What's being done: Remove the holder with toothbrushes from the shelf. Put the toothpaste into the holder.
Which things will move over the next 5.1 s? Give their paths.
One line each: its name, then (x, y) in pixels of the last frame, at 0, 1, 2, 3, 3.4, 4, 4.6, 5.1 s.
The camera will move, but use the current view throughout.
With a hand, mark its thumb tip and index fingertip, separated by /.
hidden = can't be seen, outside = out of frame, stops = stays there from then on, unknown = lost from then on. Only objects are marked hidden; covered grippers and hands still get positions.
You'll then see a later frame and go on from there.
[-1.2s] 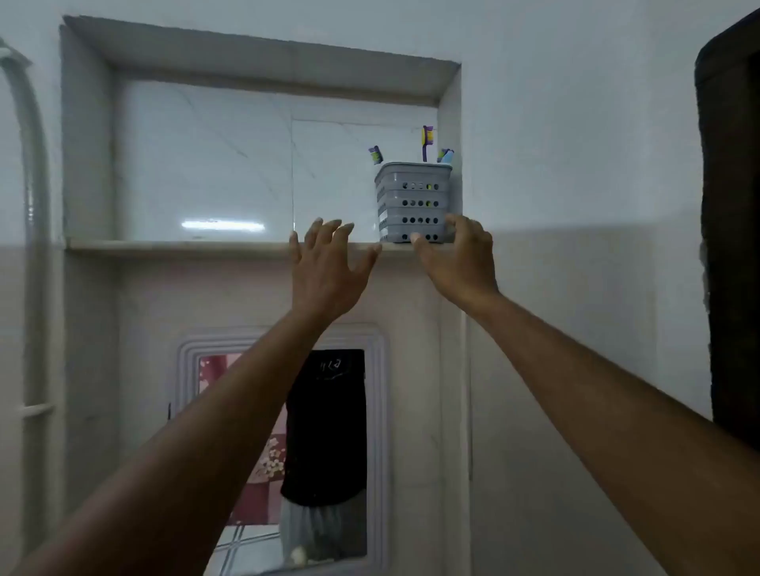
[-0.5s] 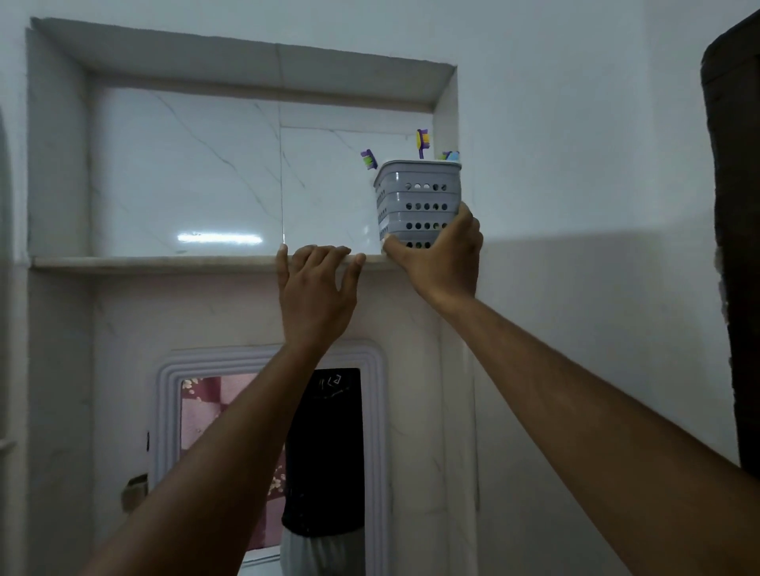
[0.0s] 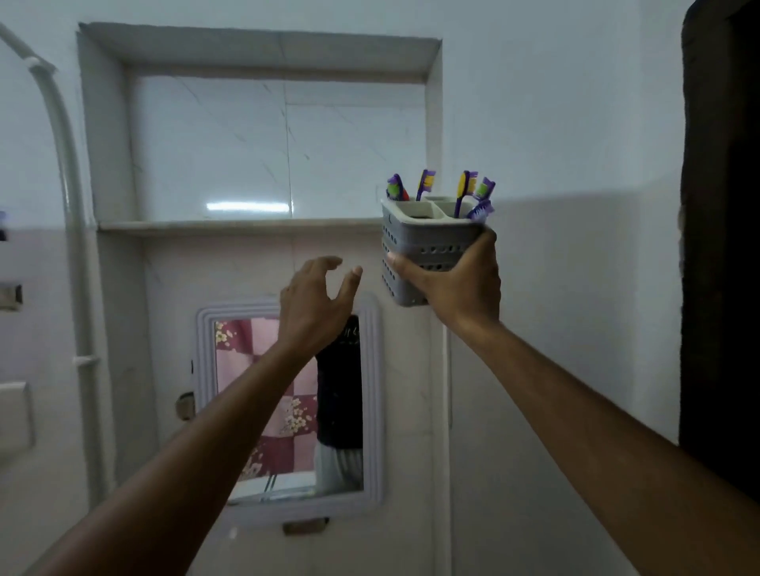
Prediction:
gray perforated holder with toothbrushes: (430, 249) outside outside outside outside outside outside outside
left hand: (357, 269)/(340, 262) outside outside outside outside outside outside outside
right hand: (387, 253)/(467, 222) outside outside outside outside outside outside outside

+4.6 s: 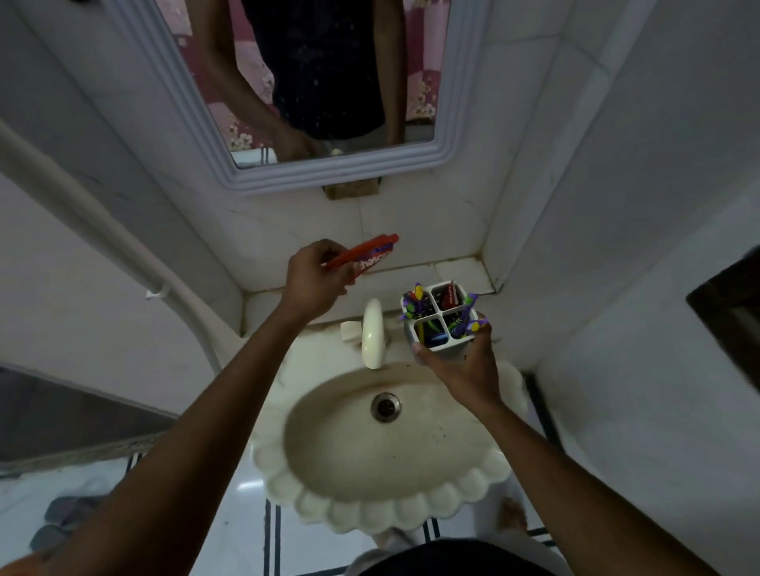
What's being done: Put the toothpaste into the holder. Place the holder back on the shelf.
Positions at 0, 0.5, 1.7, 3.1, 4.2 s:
gray perforated holder with toothbrushes: (441, 319) (441, 316) (437, 317) outside hidden
large red toothpaste tube: (360, 255) (417, 305) (423, 322) hidden hidden
left hand: (355, 264)/(347, 258) (415, 298)/(413, 283) (416, 303)/(414, 301) outside unknown

